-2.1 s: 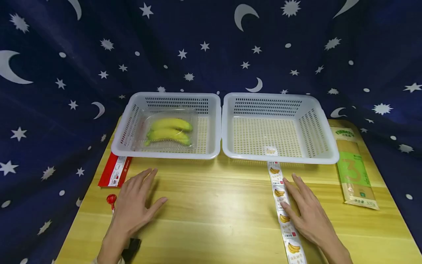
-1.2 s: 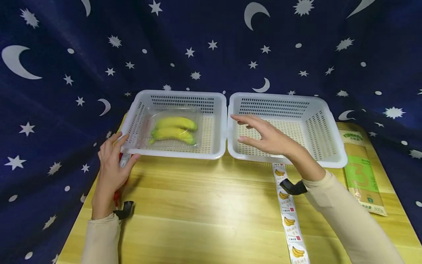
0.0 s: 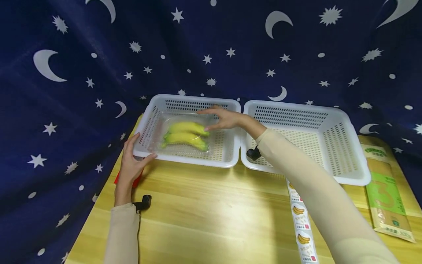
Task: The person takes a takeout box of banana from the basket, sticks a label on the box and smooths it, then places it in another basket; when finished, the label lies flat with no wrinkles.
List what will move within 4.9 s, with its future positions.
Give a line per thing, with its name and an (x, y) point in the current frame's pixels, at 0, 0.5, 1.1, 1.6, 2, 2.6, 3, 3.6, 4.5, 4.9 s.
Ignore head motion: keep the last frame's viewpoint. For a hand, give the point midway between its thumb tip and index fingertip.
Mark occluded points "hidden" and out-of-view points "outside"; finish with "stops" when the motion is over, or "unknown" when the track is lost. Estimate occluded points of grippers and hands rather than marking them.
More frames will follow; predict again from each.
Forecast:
clear plastic box of bananas: (186, 136) (186, 135) (186, 135) (186, 134) (186, 133) (188, 130) (194, 130) (202, 172) (221, 214) (223, 207)
right hand: (205, 121) (206, 123) (205, 123) (205, 123) (207, 118) (212, 112) (223, 111) (239, 148) (254, 197) (255, 192)

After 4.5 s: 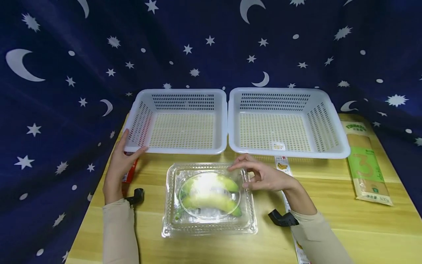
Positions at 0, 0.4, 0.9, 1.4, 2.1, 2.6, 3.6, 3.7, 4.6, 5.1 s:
clear plastic box of bananas: (210, 198) (213, 189) (218, 187) (217, 187) (223, 188) stops
white strip of banana labels: (288, 202) (288, 202) (288, 202) (288, 202) (288, 202) (288, 202) (290, 202) (290, 202) (291, 197) (293, 186)
left hand: (138, 137) (137, 137) (137, 138) (137, 138) (139, 133) (196, 159) (211, 175) (212, 175) stops
right hand: (242, 181) (243, 176) (246, 174) (246, 174) (245, 174) (273, 181) (286, 187) (286, 187) (290, 185) (293, 179)

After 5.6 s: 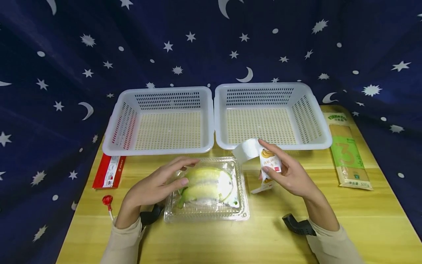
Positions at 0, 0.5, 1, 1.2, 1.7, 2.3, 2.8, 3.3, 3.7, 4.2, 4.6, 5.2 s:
white strip of banana labels: (267, 159) (241, 149) (226, 154) (228, 153) (226, 156) (227, 159) (227, 158) (226, 157) (225, 158) (226, 158) (228, 160) (235, 163)
white banana label sticker: hidden (244, 148) (229, 154) (229, 155) (227, 156) (225, 158) (223, 158) (224, 157) (223, 158) (222, 158) (221, 159) (210, 158)
left hand: (197, 172) (205, 170) (203, 166) (208, 170) (216, 168) (216, 166) (214, 165) (215, 166) (215, 167) (214, 169) (213, 168) (191, 165)
right hand: (268, 157) (241, 143) (224, 153) (223, 153) (222, 155) (220, 157) (220, 155) (220, 153) (220, 154) (219, 156) (220, 158) (244, 157)

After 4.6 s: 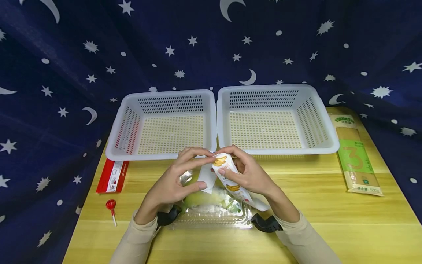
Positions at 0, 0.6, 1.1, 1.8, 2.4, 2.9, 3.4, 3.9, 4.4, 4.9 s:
white strip of banana labels: (228, 171) (237, 172) (283, 196) (277, 189) (274, 190) (289, 193) stops
white banana label sticker: (224, 165) (211, 165) (209, 186) (208, 189) (210, 193) stops
left hand: (215, 174) (192, 172) (198, 186) (199, 190) (202, 195) (203, 196) (205, 194) (202, 186) (204, 191) (203, 193)
right hand: (222, 164) (247, 163) (292, 195) (285, 190) (286, 189) (270, 195) (231, 216) stops

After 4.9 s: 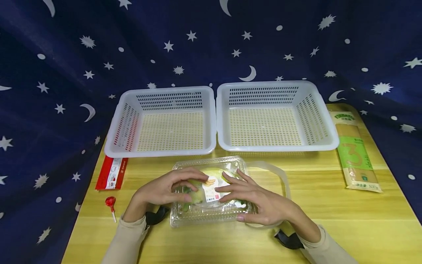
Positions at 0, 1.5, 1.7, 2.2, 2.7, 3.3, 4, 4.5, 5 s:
clear plastic box of bananas: (212, 190) (213, 190) (214, 190) (214, 189) (208, 189) (197, 187) (217, 129) (244, 102) (261, 107)
white banana label sticker: (212, 188) (212, 189) (212, 189) (212, 189) (206, 188) (195, 188) (215, 124) (245, 96) (264, 101)
left hand: (203, 190) (183, 183) (184, 183) (184, 183) (177, 182) (161, 180) (184, 113) (218, 85) (241, 88)
right hand: (232, 212) (327, 128) stops

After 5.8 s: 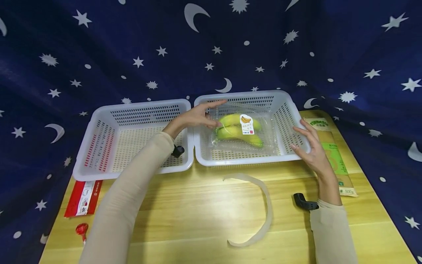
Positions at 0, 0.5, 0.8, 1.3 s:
left hand: (228, 113) (229, 117) (230, 123) (230, 123)

